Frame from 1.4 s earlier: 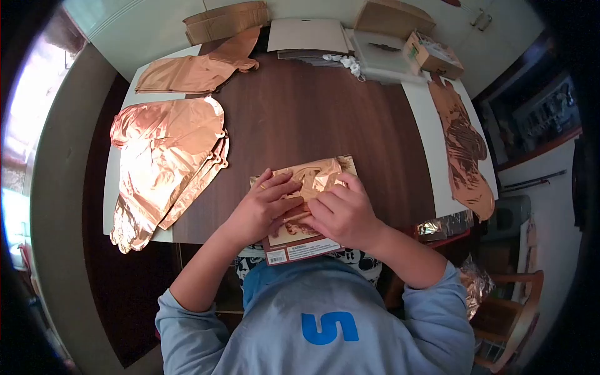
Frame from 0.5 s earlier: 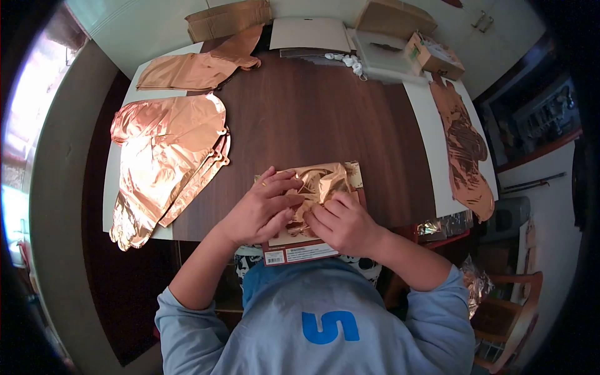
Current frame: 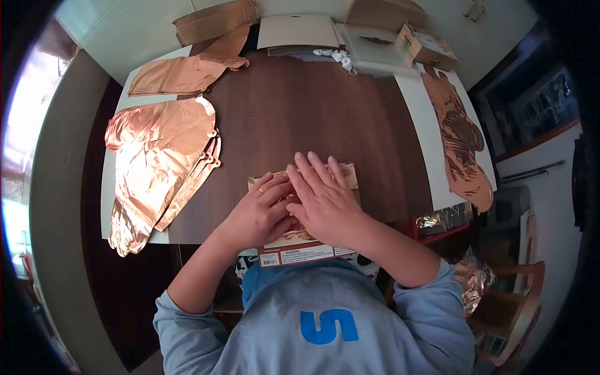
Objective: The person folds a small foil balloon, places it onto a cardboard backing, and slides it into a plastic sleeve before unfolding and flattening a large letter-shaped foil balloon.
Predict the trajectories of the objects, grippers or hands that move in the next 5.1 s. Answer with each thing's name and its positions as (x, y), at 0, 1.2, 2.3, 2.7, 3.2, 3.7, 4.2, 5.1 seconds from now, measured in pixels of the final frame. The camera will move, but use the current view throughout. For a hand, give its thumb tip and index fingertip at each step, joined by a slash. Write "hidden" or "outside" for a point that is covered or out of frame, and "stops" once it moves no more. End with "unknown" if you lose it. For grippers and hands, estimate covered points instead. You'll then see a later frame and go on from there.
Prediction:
small folded copper foil balloon: (302, 195) (305, 200) (332, 194) (325, 191) (327, 199) (322, 197) (325, 196) (339, 195)
cardboard backing card: (302, 232) (306, 214) (338, 200) (330, 202) (329, 209) (389, 205) (365, 182) (338, 191)
left hand: (293, 221)/(301, 198) (312, 245)/(290, 187) (299, 209)/(284, 174) (342, 204)/(312, 162) (337, 223)/(318, 175) (333, 223)/(318, 173) (331, 227)/(317, 173) (344, 208)/(337, 165)
right hand: (289, 208)/(293, 166) (308, 236)/(313, 181) (345, 216)/(332, 205) (337, 219)/(324, 214) (346, 231)/(329, 237) (403, 225)/(386, 228) (370, 217)/(367, 229) (379, 184)/(375, 161)

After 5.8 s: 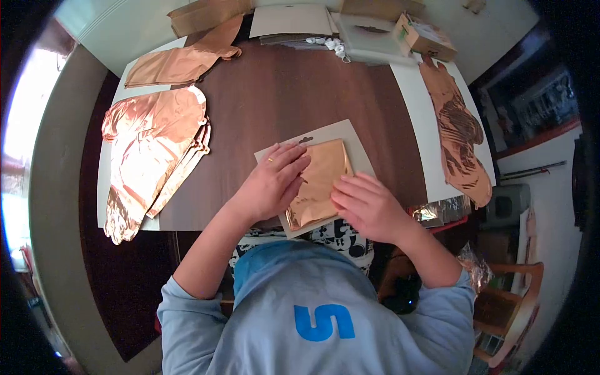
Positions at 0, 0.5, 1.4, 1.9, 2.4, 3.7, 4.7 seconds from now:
left hand: (299, 181)/(307, 158) (295, 187)/(302, 151) (283, 213)/(285, 161) (276, 185)/(279, 147) (273, 170)/(281, 157) (276, 189)/(288, 172) (276, 203)/(283, 181)
right hand: (341, 215)/(336, 193) (313, 191)/(311, 151) (309, 194)/(305, 147) (302, 195)/(301, 148) (302, 196)/(299, 150) (298, 208)/(289, 164) (305, 236)/(307, 217)

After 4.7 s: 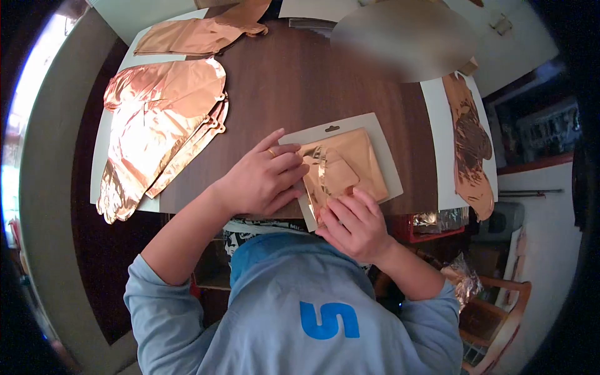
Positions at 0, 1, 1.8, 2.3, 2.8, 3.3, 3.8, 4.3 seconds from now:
left hand: (296, 194)/(306, 172) (302, 196)/(306, 171) (301, 196)/(307, 171) (301, 196)/(308, 170) (301, 196)/(307, 170) (302, 197)/(308, 170) (303, 196)/(308, 170) (303, 204)/(308, 170)
right hand: (321, 232)/(327, 212) (333, 226)/(330, 211) (324, 221)/(327, 203) (327, 222)/(327, 207) (324, 223)/(321, 205) (326, 226)/(321, 205) (322, 224)/(319, 204) (316, 230)/(320, 205)

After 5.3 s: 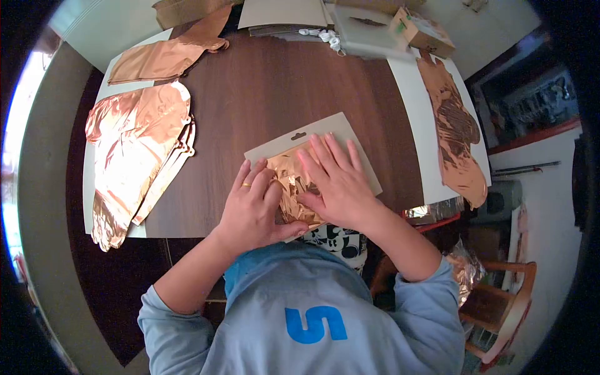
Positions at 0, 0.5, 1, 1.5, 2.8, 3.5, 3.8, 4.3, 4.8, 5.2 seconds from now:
small folded copper foil balloon: (302, 184) (320, 173) (319, 171) (316, 172) (313, 177) (308, 179) (306, 182) (305, 179) (323, 174) (316, 179)
left hand: (305, 226)/(276, 191) (292, 216)/(281, 174) (295, 219)/(281, 171) (302, 228)/(277, 177) (301, 224)/(283, 175) (299, 234)/(301, 209) (314, 211)/(292, 152) (318, 215)/(285, 156) (318, 217)/(286, 154) (258, 180)/(251, 140)
right hand: (302, 195)/(303, 149) (270, 219)/(279, 164) (268, 206)/(282, 151) (287, 194)/(299, 143) (305, 180)/(310, 133) (308, 176)/(309, 133) (308, 174)/(308, 134) (309, 176)/(311, 133) (388, 143)/(376, 116) (338, 165)/(333, 130)

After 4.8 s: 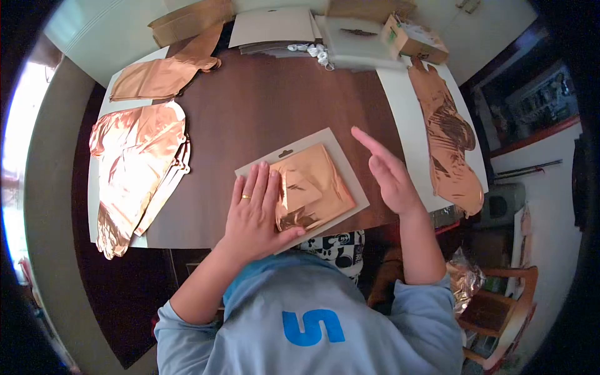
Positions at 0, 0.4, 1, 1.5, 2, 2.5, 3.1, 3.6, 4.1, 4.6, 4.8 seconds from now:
small folded copper foil balloon: (307, 190) (299, 195) (285, 193) (281, 190) (285, 195) (301, 199) (304, 217) (299, 231) (292, 235) (302, 221) (310, 209)
cardboard backing card: (304, 188) (298, 190) (288, 188) (287, 186) (289, 188) (297, 189) (301, 206) (300, 217) (293, 223) (303, 209) (314, 195)
left hand: (303, 231)/(272, 172) (242, 199)/(238, 160) (253, 209)/(246, 174) (289, 213)/(263, 167) (274, 214)/(253, 162) (281, 218)/(264, 170) (284, 237)/(267, 189) (267, 209)/(254, 171) (278, 208)/(277, 195) (290, 194)/(288, 180) (294, 177)/(294, 156)
right hand: (368, 159)/(357, 132) (320, 182)/(316, 148) (282, 192)/(281, 151) (285, 186)/(279, 149) (284, 193)/(279, 156) (366, 228)/(369, 208) (349, 254)/(345, 249) (311, 256)/(302, 254) (319, 260)/(308, 246) (321, 241)/(318, 214) (325, 232)/(332, 203)

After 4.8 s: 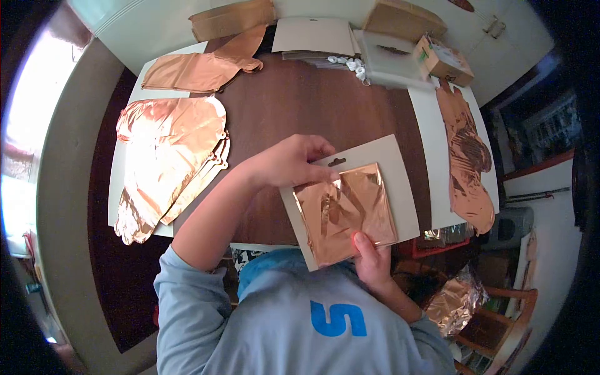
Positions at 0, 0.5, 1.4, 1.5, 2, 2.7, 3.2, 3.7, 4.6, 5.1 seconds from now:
small folded copper foil balloon: (344, 214) (390, 203) (411, 201) (392, 215) (340, 263) (347, 257) (344, 249) (333, 245) (315, 262) (306, 285)
cardboard backing card: (349, 202) (386, 193) (405, 191) (386, 204) (337, 250) (350, 248) (350, 240) (338, 235) (319, 251) (313, 277)
clear plastic sleeve: hidden hidden (425, 88) (409, 117) (330, 169) (336, 173) (336, 179) (326, 164) (298, 186) (313, 210)
left hand: (336, 183)/(335, 164) (380, 69)/(375, 64) (404, 70)/(401, 67) (389, 96)/(386, 91) (306, 212)/(306, 205) (317, 215)/(312, 209) (319, 215)/(321, 209) (308, 241)/(307, 226) (273, 247)/(282, 236) (274, 254)/(285, 242)
right hand: (354, 237)/(361, 210) (400, 226)/(401, 210) (430, 220)/(423, 212) (413, 225)/(402, 214) (362, 272)/(352, 261) (357, 276)/(354, 270) (350, 268)/(348, 267) (340, 266)/(332, 260) (326, 282)/(320, 272) (382, 282)/(359, 263)

